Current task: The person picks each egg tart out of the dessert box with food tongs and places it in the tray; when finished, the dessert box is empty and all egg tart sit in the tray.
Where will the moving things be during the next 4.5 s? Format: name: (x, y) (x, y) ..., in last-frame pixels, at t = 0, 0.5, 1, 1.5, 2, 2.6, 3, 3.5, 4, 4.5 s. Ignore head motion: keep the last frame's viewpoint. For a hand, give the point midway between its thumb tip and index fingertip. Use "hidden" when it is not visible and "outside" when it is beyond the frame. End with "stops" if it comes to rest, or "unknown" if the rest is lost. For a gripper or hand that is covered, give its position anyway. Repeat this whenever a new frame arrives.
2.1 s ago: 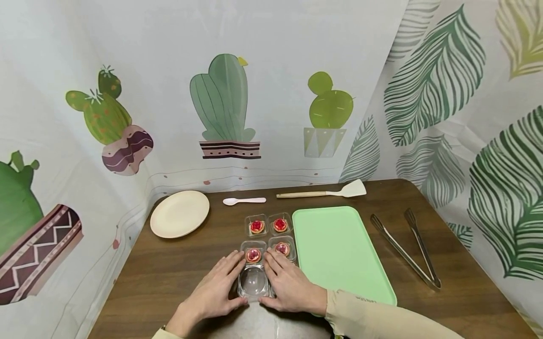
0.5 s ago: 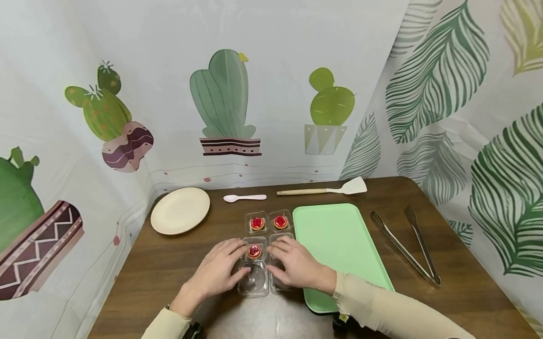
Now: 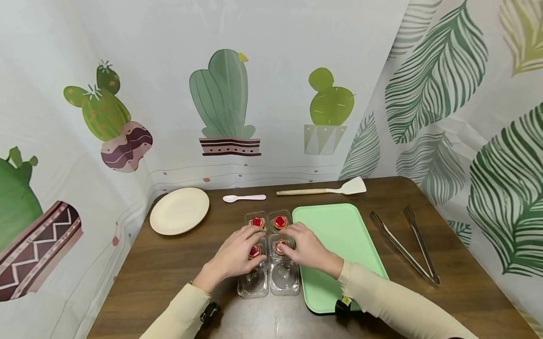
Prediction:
right hand: (279, 240) (288, 235) (292, 237) (292, 238) (292, 239) (291, 236) stops

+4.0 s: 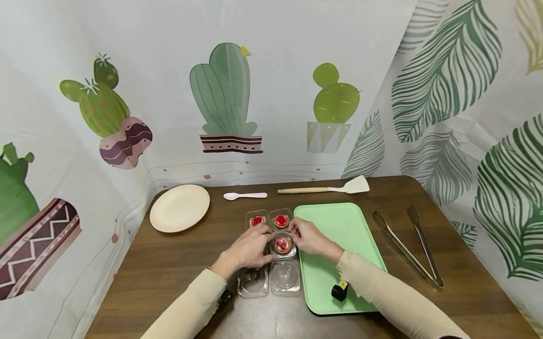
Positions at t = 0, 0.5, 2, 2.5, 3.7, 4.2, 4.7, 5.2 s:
clear plastic dome lid: (283, 245) (283, 244) (286, 239) (285, 231) (286, 230) (287, 232) stops
left hand: (276, 248) (276, 247) (276, 246) (279, 247) (279, 247) (281, 239) (287, 235) (288, 234)
right hand: (292, 234) (290, 234) (298, 227) (300, 225) (307, 243) (308, 245) (307, 248) (306, 242)

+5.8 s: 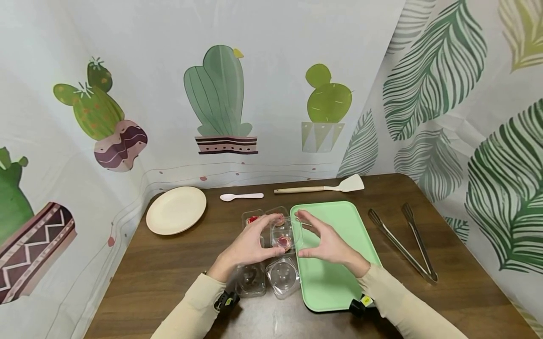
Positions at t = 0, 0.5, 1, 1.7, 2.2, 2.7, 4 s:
clear plastic dome lid: (285, 234) (284, 235) (284, 242) (287, 280) (291, 303) (293, 313) (295, 314)
left hand: (283, 233) (284, 234) (283, 243) (285, 285) (289, 304) (291, 314) (288, 313)
right hand: (299, 233) (294, 234) (293, 242) (294, 282) (298, 302) (299, 312) (300, 310)

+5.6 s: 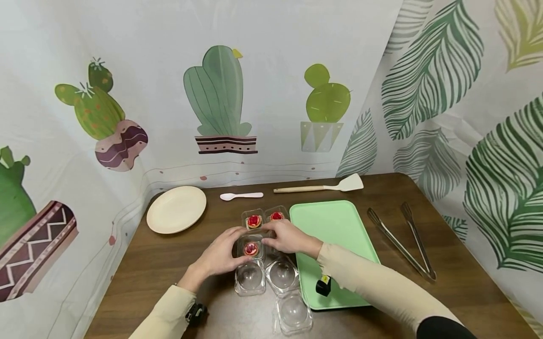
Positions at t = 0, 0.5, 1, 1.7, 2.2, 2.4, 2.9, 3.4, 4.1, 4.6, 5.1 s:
clear plastic dome lid: (251, 248) (251, 248) (252, 248) (251, 248) (251, 248) (250, 248) (252, 244) (253, 235) (256, 226) (261, 227) (262, 231)
left hand: (251, 245) (249, 246) (249, 247) (249, 249) (248, 248) (247, 248) (246, 246) (246, 245) (246, 245) (251, 237) (259, 233)
right hand: (262, 236) (260, 236) (261, 240) (262, 237) (259, 237) (258, 237) (257, 231) (263, 223) (273, 228) (277, 237) (276, 244)

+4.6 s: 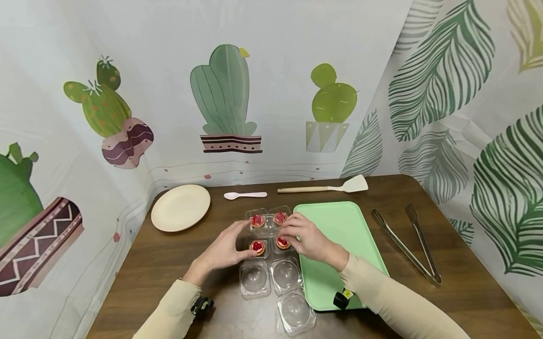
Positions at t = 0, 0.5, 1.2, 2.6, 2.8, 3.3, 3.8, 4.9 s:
clear plastic dome lid: (266, 227) (267, 231) (267, 233) (259, 292) (260, 303) (261, 309) stops
left hand: (255, 237) (264, 233) (265, 234) (256, 296) (255, 303) (255, 309) (255, 310) (268, 235)
right hand: (281, 238) (281, 244) (278, 233) (267, 294) (267, 302) (268, 307) (269, 306) (356, 225)

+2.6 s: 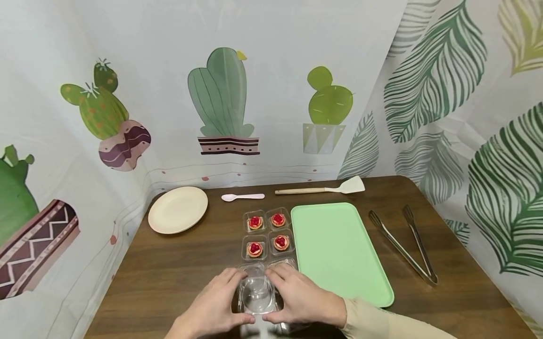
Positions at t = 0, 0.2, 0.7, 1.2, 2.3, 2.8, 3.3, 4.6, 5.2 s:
clear plastic dome lid: (257, 294) (258, 305) (258, 311) stops
metal food tongs: (410, 246) (410, 246) (410, 246) (410, 246) (410, 246) (410, 246) (406, 243) (391, 213) (348, 207)
left hand: (253, 297) (253, 304) (252, 311) (252, 311) (265, 236) (273, 219) stops
right hand: (264, 295) (264, 303) (265, 309) (266, 308) (353, 226) (392, 227) (406, 238) (388, 210) (344, 206)

